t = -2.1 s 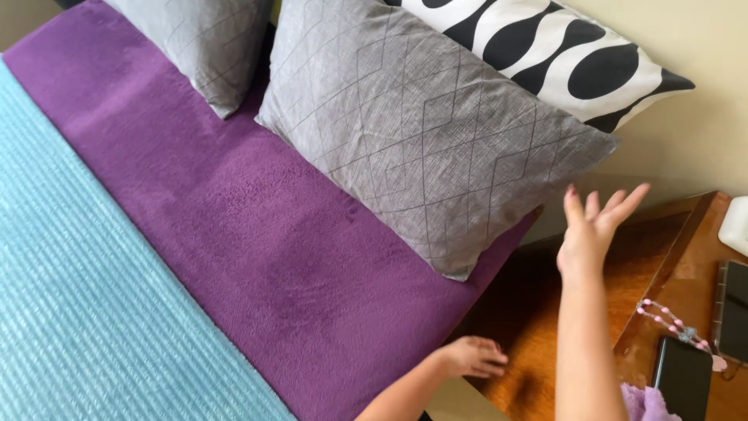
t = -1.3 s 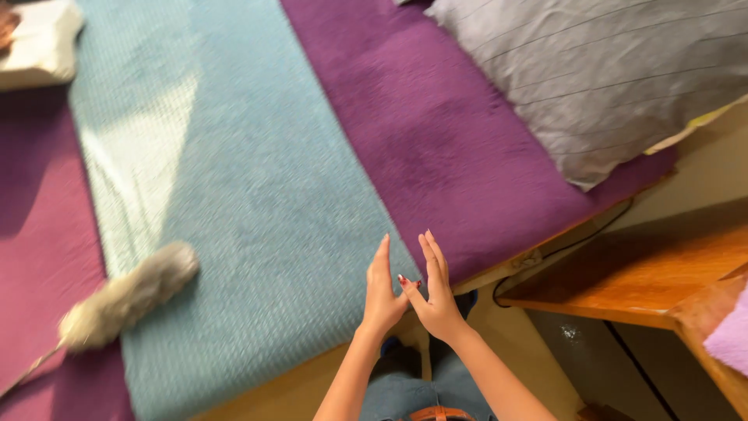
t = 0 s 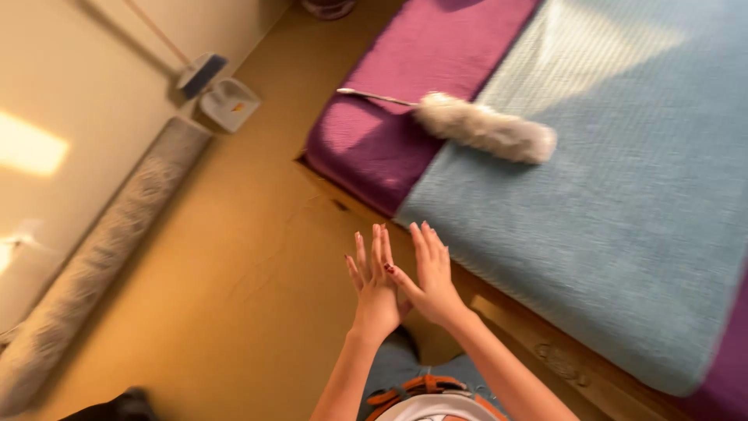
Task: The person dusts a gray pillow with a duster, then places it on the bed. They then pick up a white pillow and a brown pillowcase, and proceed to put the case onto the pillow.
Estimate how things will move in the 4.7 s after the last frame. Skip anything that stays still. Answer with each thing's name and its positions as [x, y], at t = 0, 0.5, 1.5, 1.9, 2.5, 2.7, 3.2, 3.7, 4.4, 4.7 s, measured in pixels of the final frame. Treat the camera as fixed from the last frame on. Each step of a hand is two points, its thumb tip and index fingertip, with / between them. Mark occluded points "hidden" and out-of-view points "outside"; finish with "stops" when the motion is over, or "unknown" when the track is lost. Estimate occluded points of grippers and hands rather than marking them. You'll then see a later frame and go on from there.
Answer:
left hand: [413, 290]/[384, 231] [293, 192]/[260, 137] [173, 7]/outside outside outside outside outside outside outside outside
right hand: [395, 272]/[416, 228] [270, 170]/[270, 160] outside/[170, 9] outside outside outside outside outside outside outside

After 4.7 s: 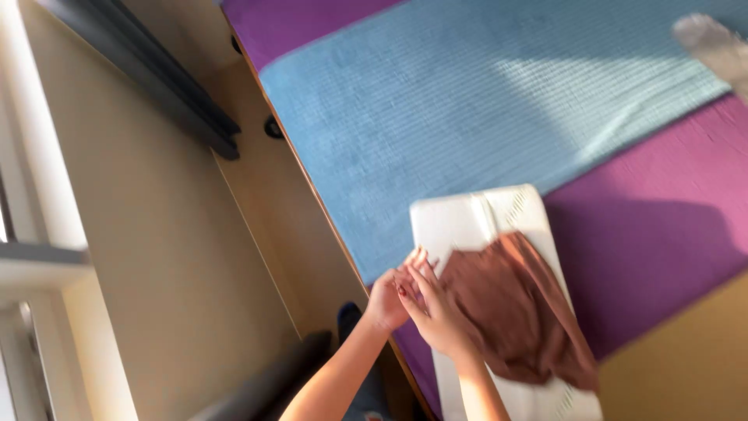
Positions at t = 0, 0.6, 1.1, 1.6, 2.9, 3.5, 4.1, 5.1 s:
left hand: [404, 273]/[419, 247] [335, 194]/[353, 193] [307, 125]/[318, 129] [227, 11]/[238, 10] outside outside outside outside
right hand: [405, 297]/[411, 269] [343, 211]/[344, 208] [302, 144]/[305, 142] [270, 54]/[275, 57] outside outside outside outside

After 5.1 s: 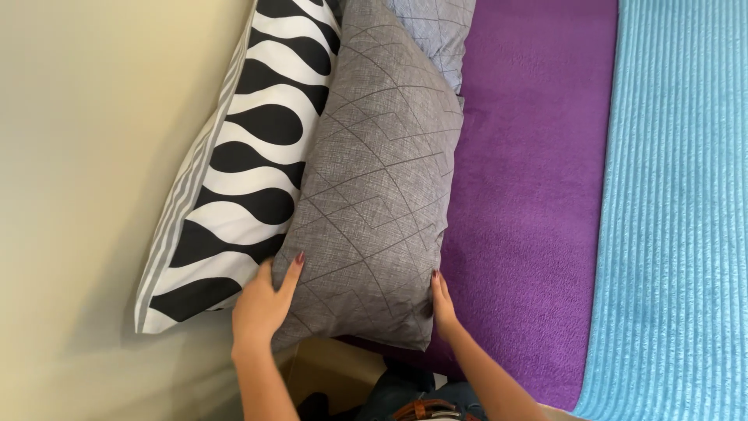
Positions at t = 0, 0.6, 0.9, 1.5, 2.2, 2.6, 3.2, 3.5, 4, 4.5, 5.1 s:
gray pillow with diamond lines: [374, 193] [371, 203] [370, 199] [311, 159] [311, 159] hidden hidden hidden hidden hidden hidden
left hand: [296, 257]/[275, 252] [285, 289]/[270, 282] [268, 344]/[260, 342] outside outside outside outside outside outside unknown
right hand: [434, 271]/[438, 266] [425, 315]/[437, 300] [431, 362]/[442, 320] outside/[538, 420] outside outside outside outside outside unknown

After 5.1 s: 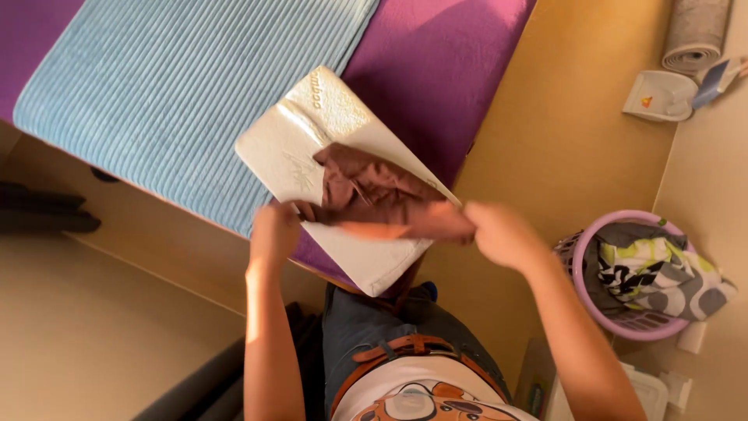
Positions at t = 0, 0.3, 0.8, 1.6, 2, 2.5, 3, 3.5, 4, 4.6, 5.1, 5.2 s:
brown pillowcase: [380, 199] [374, 131] [376, 222] [366, 220] [344, 257] [373, 232] [185, 73] [328, 165] [330, 158] [274, 119] [186, 13] outside
left hand: [295, 217]/[308, 218] [266, 207]/[279, 197] [313, 241]/[302, 223] [304, 234]/[307, 231] [363, 223]/[352, 204] [308, 287]/[299, 263] [20, 160]/outside [297, 260]/[299, 240] [291, 235]/[286, 222] [318, 176]/[321, 168] [169, 71]/[149, 57] [143, 42]/[129, 33]
right hand: [481, 222]/[452, 203] [442, 248]/[437, 240] [378, 224]/[373, 195] [407, 158]/[399, 168] [368, 213]/[331, 179] [411, 167]/[397, 159] outside [418, 190]/[391, 166] [415, 168]/[392, 189] [288, 89]/[252, 87] outside outside

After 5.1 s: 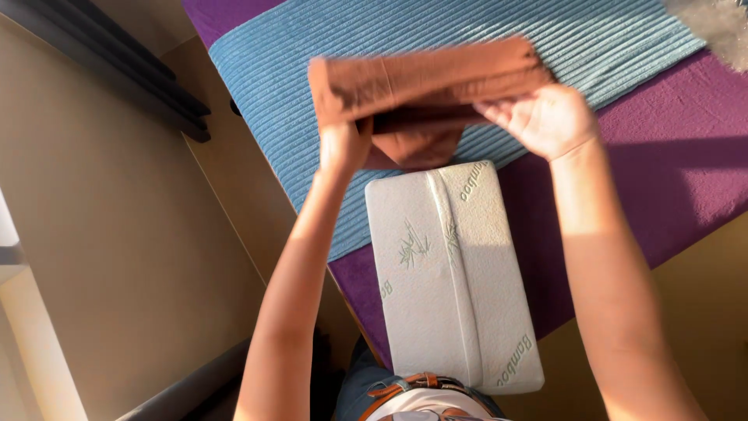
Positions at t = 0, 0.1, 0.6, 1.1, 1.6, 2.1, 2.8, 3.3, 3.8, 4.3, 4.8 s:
white bamboo foam pillow: [450, 278] [450, 278] [450, 278] [434, 272] [431, 280] [443, 282] [464, 308] [456, 309] [464, 321] [470, 331] [495, 333]
brown pillowcase: [427, 94] [427, 47] [407, 98] [407, 100] [413, 106] [404, 140] [470, 196] [465, 220] [447, 250] [422, 257] [423, 292]
left hand: [368, 113]/[360, 94] [366, 81]/[360, 69] [395, 169]/[397, 148] [413, 172]/[407, 156] [398, 183]/[401, 168] [392, 199]/[391, 181] [393, 203]/[393, 201] [378, 247]/[387, 227] [376, 269]/[370, 243] [365, 290]/[376, 247] [407, 305]/[413, 285]
right hand: [533, 68]/[505, 53] [548, 35]/[522, 14] [499, 130]/[480, 127] [492, 139]/[480, 144] [503, 164]/[502, 169] [461, 191]/[468, 179] [548, 270]/[547, 267] [584, 308]/[576, 311] [592, 322]/[616, 279] [580, 288]/[614, 262] [455, 390]/[467, 335]

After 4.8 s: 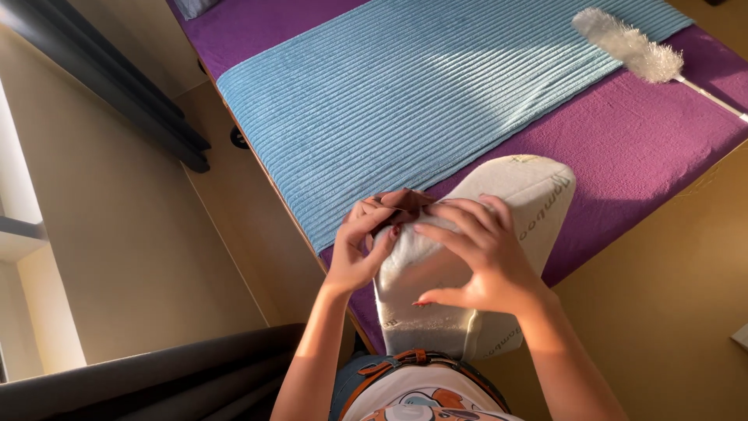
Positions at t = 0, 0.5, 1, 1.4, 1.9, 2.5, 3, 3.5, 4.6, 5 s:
white bamboo foam pillow: [467, 263] [461, 266] [463, 261] [452, 264] [462, 262] [468, 269] [476, 275] [472, 266] [469, 267] [467, 271]
brown pillowcase: [400, 206] [390, 209] [395, 214] [381, 210] [431, 195] [429, 181] [442, 193] [467, 189] [484, 185] [479, 178]
left hand: [389, 233]/[393, 211] [364, 255]/[388, 233] [398, 296]/[418, 264] [383, 254]/[334, 228] [379, 237]/[371, 191] [355, 197]/[344, 175] [342, 239]/[340, 168] [441, 239]/[417, 193] [414, 238]/[416, 211] [390, 211]/[399, 181]
right hand: [430, 278]/[433, 218] [398, 266]/[399, 233] [410, 202]/[422, 184] [362, 217]/[381, 182] [436, 206]/[445, 179] [428, 221]/[463, 180] [427, 232]/[465, 194] [491, 205]/[493, 182] [570, 167]/[601, 159] [563, 174]/[553, 161]

